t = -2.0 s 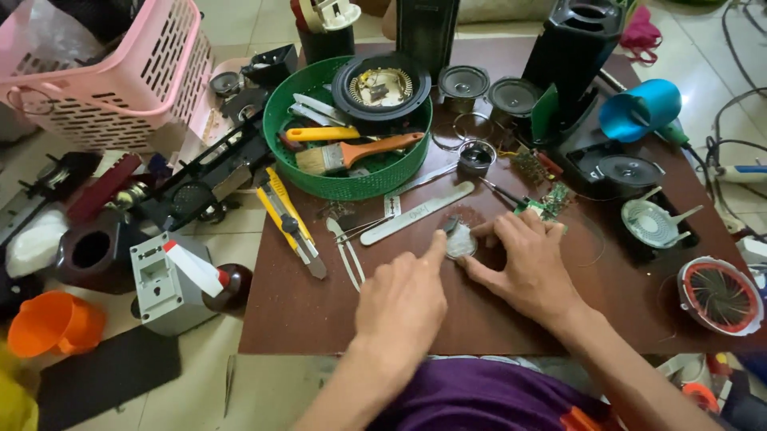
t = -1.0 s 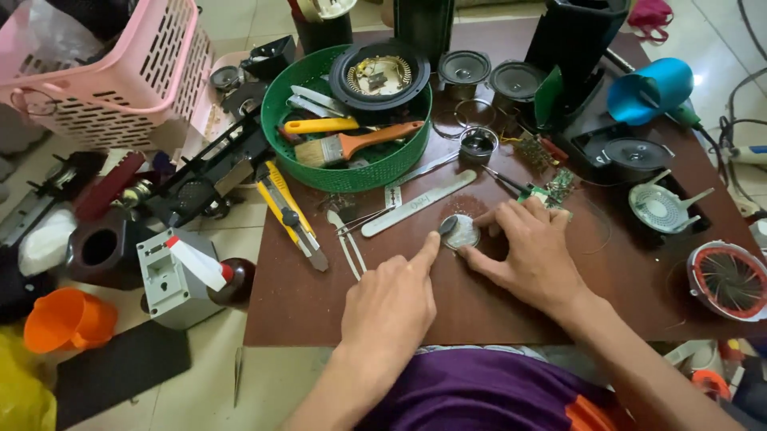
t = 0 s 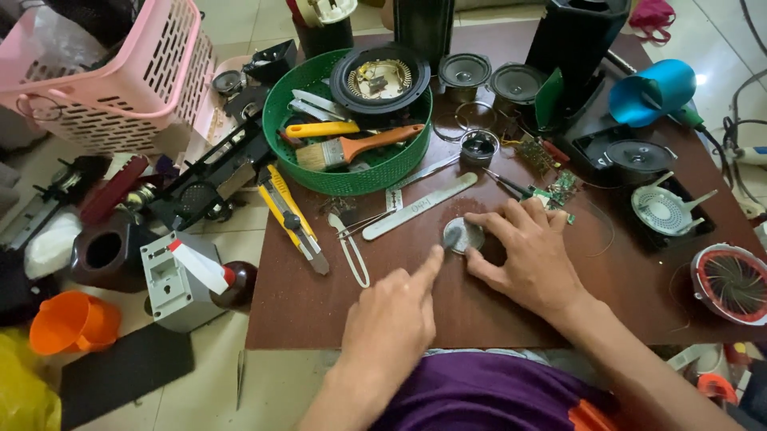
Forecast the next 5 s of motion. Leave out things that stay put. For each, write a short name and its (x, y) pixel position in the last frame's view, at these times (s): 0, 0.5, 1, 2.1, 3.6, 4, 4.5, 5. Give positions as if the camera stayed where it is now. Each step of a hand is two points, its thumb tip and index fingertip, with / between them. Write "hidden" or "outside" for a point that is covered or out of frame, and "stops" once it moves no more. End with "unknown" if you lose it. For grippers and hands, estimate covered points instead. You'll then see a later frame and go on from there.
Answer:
round silver metal disc: (464, 236) (461, 235) (462, 235) (461, 233) (469, 221) (474, 225) (471, 223) (478, 216)
blue toothbrush: (448, 243) (447, 238) (443, 221) (435, 184) (416, 202) stops
left hand: (424, 290)/(436, 251) (416, 289)/(430, 243) (425, 272)/(432, 224) (418, 232)/(425, 191) (458, 234)/(470, 234) (453, 231)/(467, 222) (461, 236)/(463, 225) (451, 229)/(453, 217)
right hand: (469, 253)/(469, 215) (469, 254)/(470, 219) (464, 254)/(476, 222) (460, 253)/(470, 213) (496, 230)/(489, 208) (494, 227)/(489, 211) (469, 251)/(479, 191) (469, 242)/(489, 189)

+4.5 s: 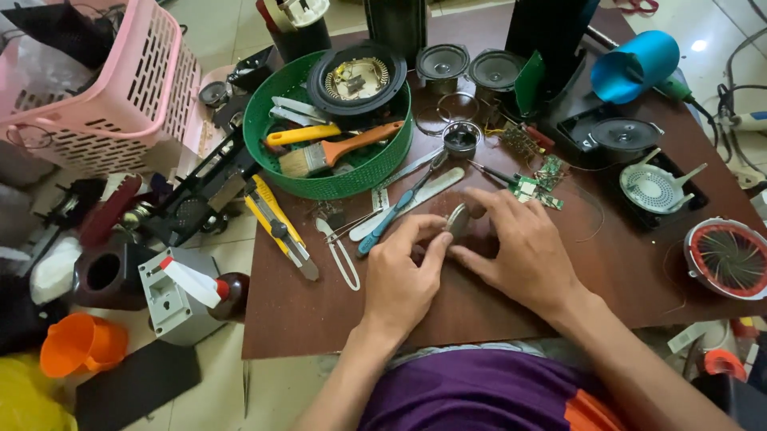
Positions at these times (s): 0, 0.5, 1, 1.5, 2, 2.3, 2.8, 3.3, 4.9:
round silver metal disc: (458, 221) (465, 213) (462, 209) (461, 231) (485, 204) (569, 204) (568, 204) (577, 194) (456, 229)
left hand: (448, 236)/(449, 225) (437, 230)/(438, 217) (429, 231)/(431, 216) (440, 239)/(444, 222) (437, 235)/(442, 213) (441, 238)/(439, 217) (444, 236)/(444, 217) (442, 236)/(442, 216) (448, 231)/(446, 215)
right hand: (460, 249)/(464, 188) (459, 240)/(475, 185) (456, 236)/(469, 185) (458, 258)/(468, 210) (480, 233)/(495, 181) (549, 226)/(594, 195) (556, 227)/(593, 196) (560, 215)/(604, 182) (729, 218)/(692, 237)

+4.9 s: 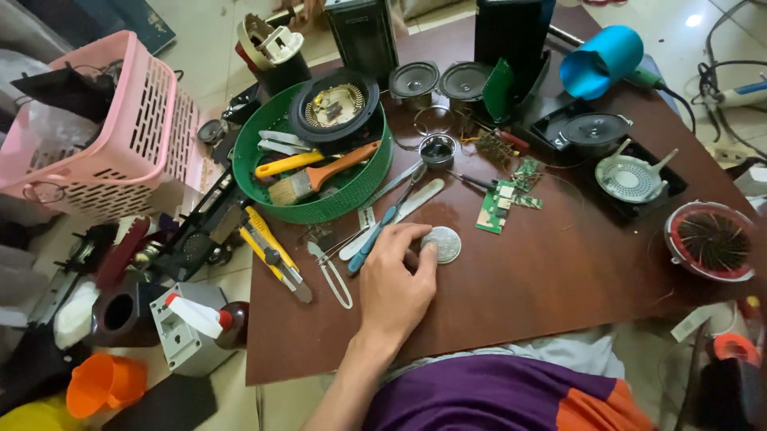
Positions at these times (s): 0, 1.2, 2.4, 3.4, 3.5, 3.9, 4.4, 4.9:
round silver metal disc: (441, 244) (433, 258) hidden (414, 268) (414, 268) (414, 268) (449, 273) (473, 289)
square metal mesh piece: hidden hidden (418, 249) (419, 234) (427, 233) (431, 254) (428, 255) (459, 228)
left hand: (432, 248)/(430, 232) (453, 252)/(455, 239) (396, 264)/(406, 241) (404, 249)/(415, 264) (408, 251)/(418, 264) (372, 257)/(380, 245) (370, 249)/(366, 231) (391, 245)/(395, 232)
right hand: (724, 208)/(690, 230) outside/(750, 191) (449, 250)/(442, 217) (461, 243)/(458, 216) (456, 245)/(454, 221) (454, 255)/(449, 248) (439, 265)/(441, 252) (471, 225)/(484, 217)

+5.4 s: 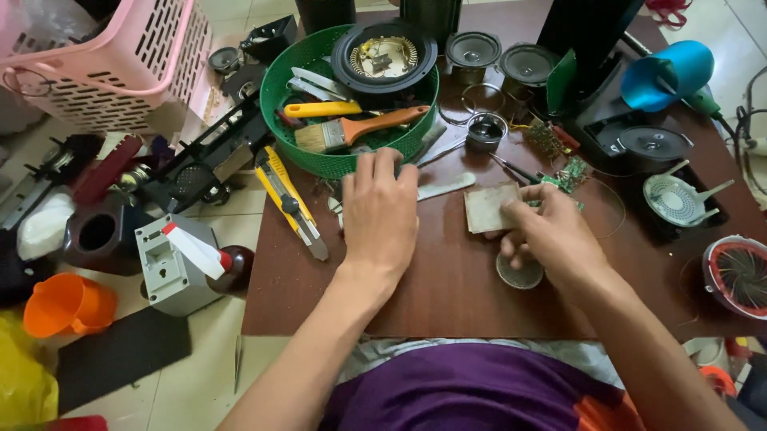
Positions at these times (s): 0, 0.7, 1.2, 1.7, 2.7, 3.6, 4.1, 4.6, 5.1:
blue toothbrush: (413, 156) (381, 185) stops
long gray nail file: (431, 189) (433, 177) (442, 224) (428, 225) (437, 229) (421, 250) (441, 231) (439, 222) (434, 233)
square metal mesh piece: (493, 207) (507, 186) (482, 203) (475, 206) stops
left hand: (397, 186)/(407, 184) (430, 185)/(428, 185) (434, 248)/(429, 213) (419, 262)/(429, 222) (421, 266)/(420, 235) (405, 292)/(404, 255) (432, 280)/(434, 235) (436, 264)/(434, 227) (428, 277)/(427, 237)
right hand: (509, 200)/(519, 198) (524, 188)/(524, 175) (491, 201)/(495, 183) (462, 225)/(481, 184) (460, 230)/(472, 187) stops

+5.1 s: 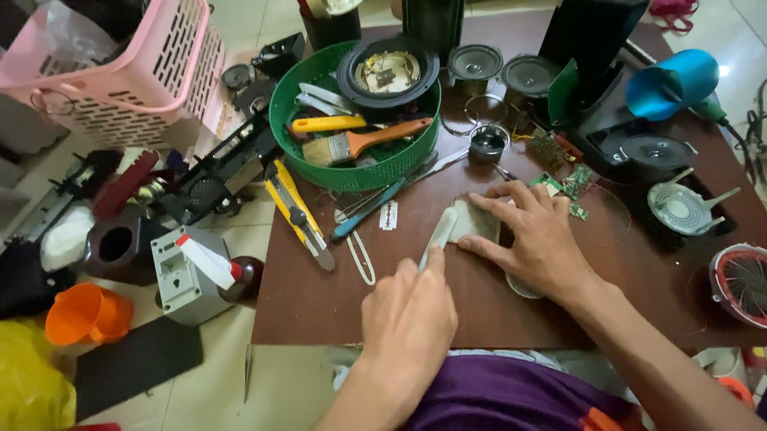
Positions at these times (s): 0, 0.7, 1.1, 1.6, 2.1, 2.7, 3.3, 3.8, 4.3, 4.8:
long gray nail file: (435, 245) (438, 238) (433, 250) (439, 232) (445, 230) (447, 237) (449, 235) (446, 227) (437, 249) (399, 257)
left hand: (432, 287)/(430, 248) (437, 282)/(430, 239) (432, 296)/(428, 255) (440, 268)/(435, 238) (455, 272)/(438, 230) (454, 290)/(438, 241) (453, 283)/(443, 261) (460, 259)/(437, 242) (435, 294)/(428, 269) (394, 293)/(412, 224)
right hand: (461, 245)/(470, 198) (462, 246)/(468, 198) (467, 239)/(477, 194) (463, 243)/(471, 197) (462, 246)/(499, 215) (462, 251)/(493, 208) (466, 252)/(486, 202) (463, 254)/(485, 206) (462, 252)/(486, 206) (472, 249)/(492, 181)

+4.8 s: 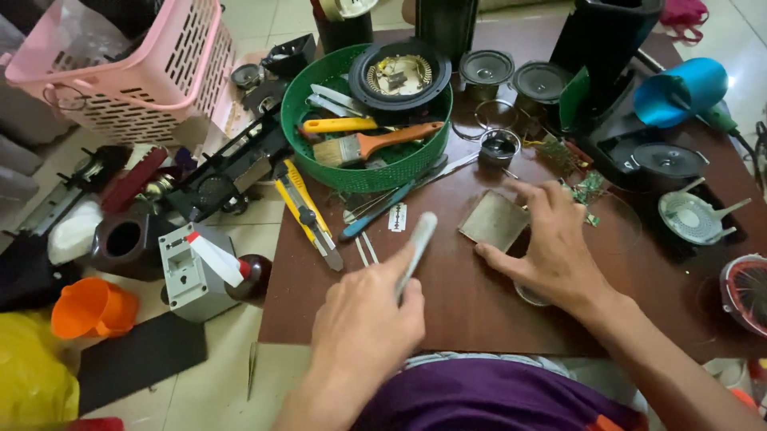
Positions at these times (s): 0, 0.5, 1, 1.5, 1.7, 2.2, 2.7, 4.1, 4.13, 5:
long gray nail file: (412, 254) (427, 250) (456, 249) (465, 239) (460, 248) (465, 231) (455, 263) (434, 252) (435, 250) (458, 241)
square metal mesh piece: (494, 221) (483, 233) (485, 236) (481, 237) (480, 238) (488, 236) (484, 239) (476, 231) (476, 230) (482, 232)
left hand: (407, 290)/(425, 222) (427, 284)/(429, 241) (447, 292)/(450, 253) (458, 282)/(456, 253) (448, 296)/(450, 270) (461, 271)/(456, 245) (445, 314)/(444, 273) (430, 296)/(433, 255) (431, 294)/(434, 253) (451, 282)/(452, 252)
right hand: (484, 250)/(506, 183) (479, 257)/(473, 232) (476, 259)/(488, 216) (477, 260)/(498, 225) (478, 259)/(500, 234) (481, 258)/(503, 236) (480, 258)/(502, 234) (485, 264)/(486, 220) (486, 264)/(486, 221) (500, 265)/(483, 224)

